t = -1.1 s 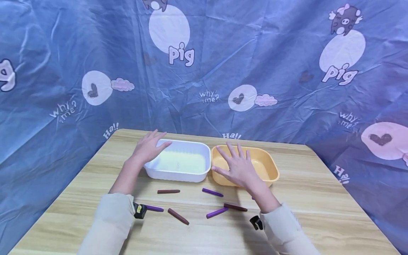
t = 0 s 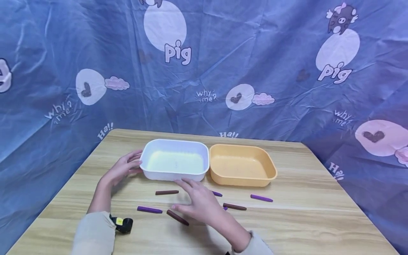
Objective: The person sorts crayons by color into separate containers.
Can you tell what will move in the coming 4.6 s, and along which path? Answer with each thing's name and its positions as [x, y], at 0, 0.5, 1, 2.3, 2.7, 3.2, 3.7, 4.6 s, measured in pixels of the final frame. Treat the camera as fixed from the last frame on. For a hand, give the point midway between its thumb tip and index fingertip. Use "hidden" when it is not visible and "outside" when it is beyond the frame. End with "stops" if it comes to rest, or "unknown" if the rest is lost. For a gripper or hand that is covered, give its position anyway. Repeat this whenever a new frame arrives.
purple crayon: [150, 210] [150, 210] [150, 212] [157, 195] [167, 178] [177, 164] [183, 153] [178, 155]
right hand: [176, 194] [159, 202] [155, 217] [166, 196] [176, 179] [186, 165] [191, 154] [185, 156]

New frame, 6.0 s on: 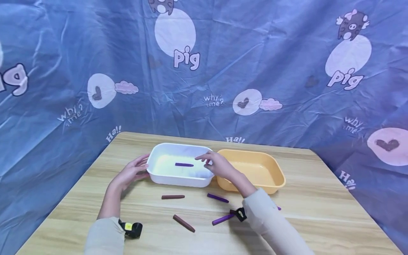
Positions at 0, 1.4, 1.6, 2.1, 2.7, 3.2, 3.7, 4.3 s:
purple crayon: [223, 219] [224, 217] [225, 216] [225, 218] [226, 220] [224, 217] [218, 195] [202, 168]
right hand: [204, 164] [230, 219] [230, 220] [231, 223] [233, 223] [232, 220] [226, 198] [209, 171]

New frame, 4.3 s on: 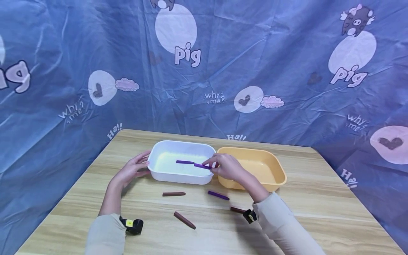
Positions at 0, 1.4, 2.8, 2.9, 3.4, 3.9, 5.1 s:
purple crayon: [203, 166] [185, 164] [185, 167] stops
right hand: [210, 169] [190, 165] [210, 175] [212, 179] [219, 190] [225, 195] [226, 199]

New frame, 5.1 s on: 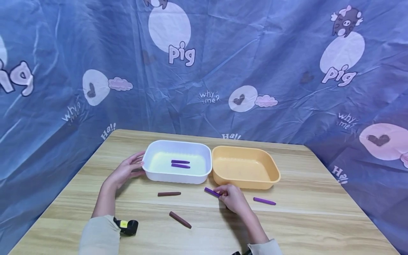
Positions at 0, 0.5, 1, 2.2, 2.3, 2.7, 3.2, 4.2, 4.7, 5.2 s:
purple crayon: [214, 193] [212, 190] [209, 181] [195, 160] [194, 159] [188, 157] [183, 156] stops
right hand: [221, 197] [221, 193] [218, 185] [202, 162] [201, 161] [195, 157] [190, 157] [190, 158] [205, 164] [228, 176]

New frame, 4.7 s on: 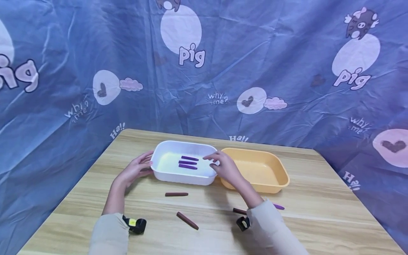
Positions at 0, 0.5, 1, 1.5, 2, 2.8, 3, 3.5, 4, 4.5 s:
purple crayon: [279, 207] [279, 207] [279, 207] [279, 207] [279, 207] [275, 203] [275, 203] [275, 204] [276, 203] [269, 198]
right hand: [211, 163] [234, 176] [257, 187] [282, 195] [284, 202] [282, 208] [282, 208] [282, 207] [283, 206] [278, 202]

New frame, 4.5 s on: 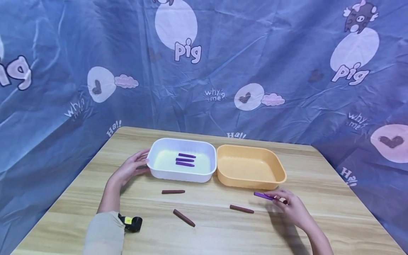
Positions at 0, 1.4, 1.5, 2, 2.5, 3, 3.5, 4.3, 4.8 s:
purple crayon: [265, 197] [227, 165] [224, 163] [203, 155] [190, 147] [186, 150] [185, 155] stops
right hand: [275, 200] [235, 166] [231, 165] [212, 156] [198, 148] [194, 151] [193, 155] [195, 151] [217, 152]

